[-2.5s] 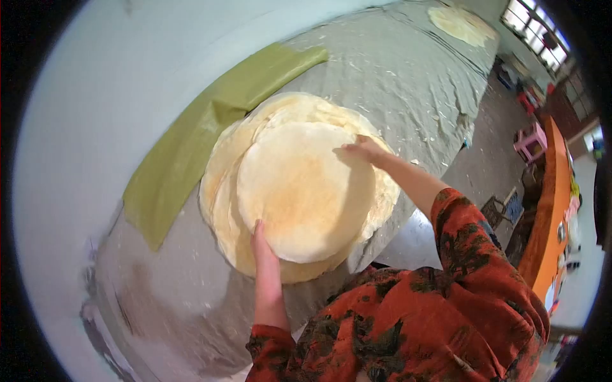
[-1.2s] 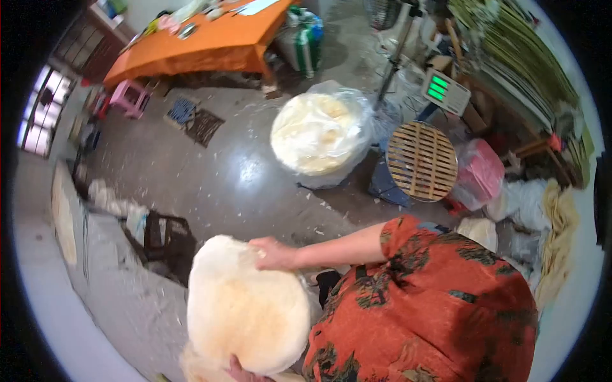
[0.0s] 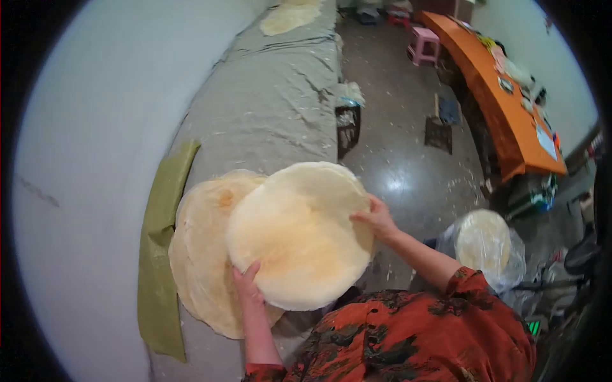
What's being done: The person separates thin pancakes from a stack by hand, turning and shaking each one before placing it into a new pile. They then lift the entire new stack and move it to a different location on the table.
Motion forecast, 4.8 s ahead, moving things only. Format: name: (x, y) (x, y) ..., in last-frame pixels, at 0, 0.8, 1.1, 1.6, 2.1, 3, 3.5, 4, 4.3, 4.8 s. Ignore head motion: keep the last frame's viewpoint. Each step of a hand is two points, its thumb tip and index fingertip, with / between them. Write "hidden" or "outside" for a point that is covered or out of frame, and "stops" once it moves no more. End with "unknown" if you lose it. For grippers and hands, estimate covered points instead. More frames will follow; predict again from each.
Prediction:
stack of thin round pancakes: (301, 236) outside outside outside outside outside outside outside stops
left hand: (260, 263)/(248, 249) outside outside outside outside outside outside outside outside outside
right hand: (354, 215)/(354, 199) (215, 346)/(205, 340) (238, 362)/(233, 357) outside outside outside outside outside (208, 379)/(200, 374) (216, 380)/(201, 374)

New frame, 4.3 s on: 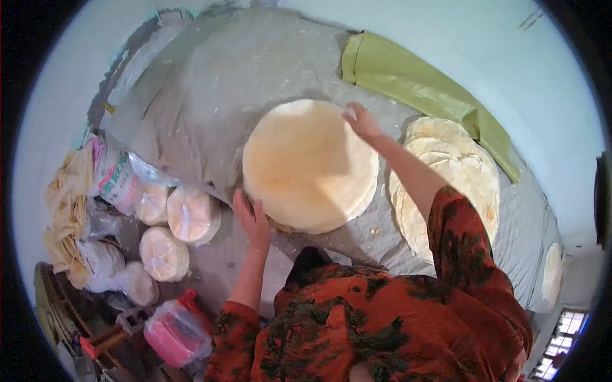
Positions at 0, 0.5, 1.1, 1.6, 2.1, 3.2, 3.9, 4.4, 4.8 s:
stack of thin round pancakes: hidden hidden (452, 212) (458, 219) (482, 196) (457, 210) (543, 165) (494, 202) (494, 204)
left hand: (258, 202)/(242, 192) (279, 204)/(255, 189) (409, 224)/(409, 217) (414, 211)/(410, 207) (403, 220)/(396, 209) (418, 214)/(423, 213) (454, 215)/(456, 215) (451, 202)/(447, 196) (468, 198)/(468, 198)
right hand: (342, 114)/(348, 103) (327, 118)/(335, 99) (438, 249)/(450, 230) (443, 254)/(455, 234) (502, 203)/(499, 205) (429, 236)/(430, 226) (554, 203)/(553, 194) (486, 224)/(486, 222) (485, 225)/(484, 221)

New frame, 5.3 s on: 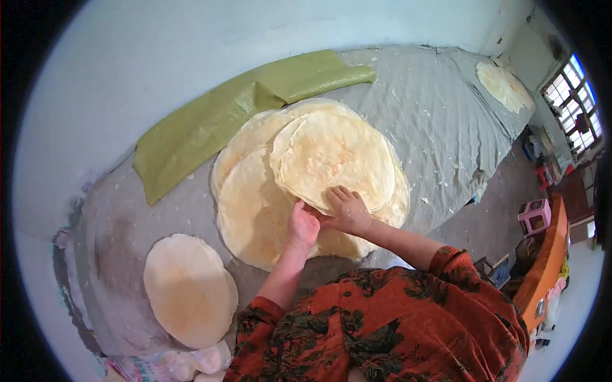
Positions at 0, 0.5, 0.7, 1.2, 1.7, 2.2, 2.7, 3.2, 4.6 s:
stack of thin round pancakes: (332, 160) (322, 72) (335, 145) (339, 144) (336, 146) (341, 148) (335, 157) (347, 124) (363, 112)
left hand: (301, 200)/(312, 191) (295, 202)/(288, 197) (290, 196)/(284, 193) (309, 202)/(308, 200) (303, 192)/(308, 190) (293, 187)/(286, 184) (299, 185)/(308, 182) (306, 236)/(301, 233) (305, 227)/(298, 223)
right hand: (331, 204)/(331, 194) (364, 105)/(356, 100) (352, 178)/(344, 174) (351, 182)/(349, 178) (348, 162)/(353, 163) (350, 182)/(345, 176) (321, 207)/(329, 189) (382, 172)/(368, 163) (413, 158)/(405, 145)

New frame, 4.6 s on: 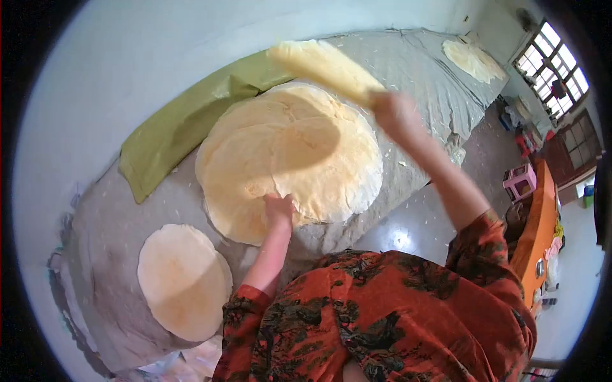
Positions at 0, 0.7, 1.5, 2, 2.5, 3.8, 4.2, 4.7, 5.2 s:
stack of thin round pancakes: (326, 73) (326, 153) (279, 147) (277, 157) (274, 158) (268, 169) (266, 178) (270, 178) (266, 174)
left hand: (289, 196)/(282, 195) (283, 178)/(299, 175) (261, 189)/(261, 186) (250, 199)/(251, 196) (255, 202)/(256, 196) (218, 201)/(229, 196) (219, 213)/(229, 205) (227, 213)/(229, 205) (240, 214)/(240, 208)
right hand: (376, 105)/(367, 96) (328, 195)/(330, 186) (284, 195)/(283, 183) (337, 125)/(322, 143) (318, 132)/(316, 139) (299, 133)/(302, 140) (307, 152)/(308, 152) (304, 146)/(307, 152) (309, 225)/(283, 192)

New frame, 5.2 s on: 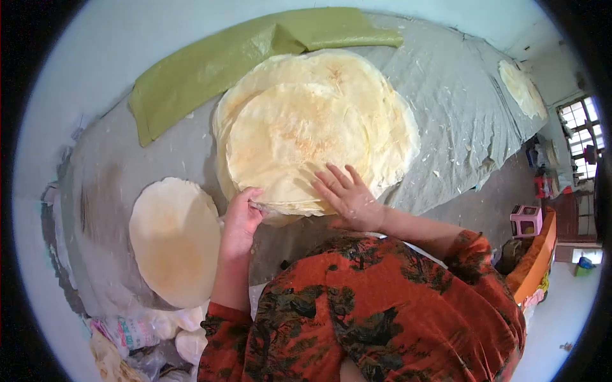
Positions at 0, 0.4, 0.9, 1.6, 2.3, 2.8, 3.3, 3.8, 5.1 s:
stack of thin round pancakes: (298, 149) (276, 90) (317, 146) (253, 163) (176, 242) (169, 244) (178, 243) stops
bunch of thin round pancakes: hidden hidden hidden hidden hidden (283, 155) (283, 155) (283, 155) (279, 137)
left hand: (258, 189)/(259, 180) (236, 179)/(246, 170) (246, 167)/(266, 158) (208, 222)/(195, 205) (162, 281)/(150, 276) (154, 284)/(142, 279) (156, 286)/(133, 287) (218, 250)/(224, 247) (258, 207)/(253, 213)
right hand: (333, 221)/(316, 180) (326, 69)/(325, 56) (368, 127)/(362, 124) (326, 123)/(323, 104) (202, 208)/(205, 192) (178, 214)/(184, 195) (199, 217)/(197, 191) (294, 196)/(293, 181) (291, 185)/(286, 182)

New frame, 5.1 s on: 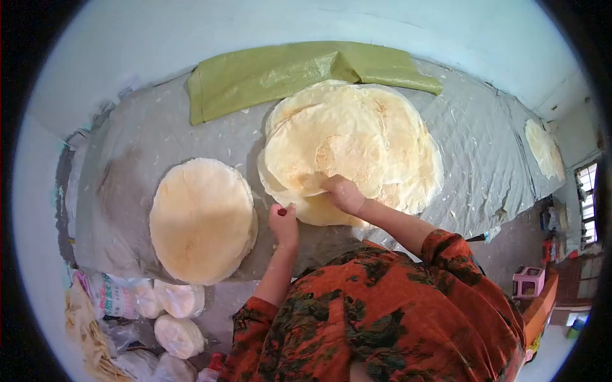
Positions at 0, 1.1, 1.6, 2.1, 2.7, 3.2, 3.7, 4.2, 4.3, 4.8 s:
bunch of thin round pancakes: (324, 150) (331, 137) (336, 122) (341, 105) (324, 129) (332, 46) (335, 112) (338, 97) (355, 55) (384, 120)
left hand: (293, 205)/(286, 210) (294, 200)/(290, 194) (289, 182)/(295, 180) (298, 166)/(293, 165) (297, 160)/(297, 154) (295, 160)/(291, 159) (299, 148)/(298, 146) (311, 148)/(315, 149) (327, 150)/(322, 148) (344, 155)/(341, 156)
right hand: (329, 192)/(325, 188) (337, 178)/(329, 174) (351, 118)/(353, 121) (349, 139)/(342, 134) (306, 171)/(310, 160) (359, 39)/(360, 39) (344, 137)/(342, 137) (357, 87)/(360, 89) (379, 40)/(382, 41) (394, 152)/(389, 152)

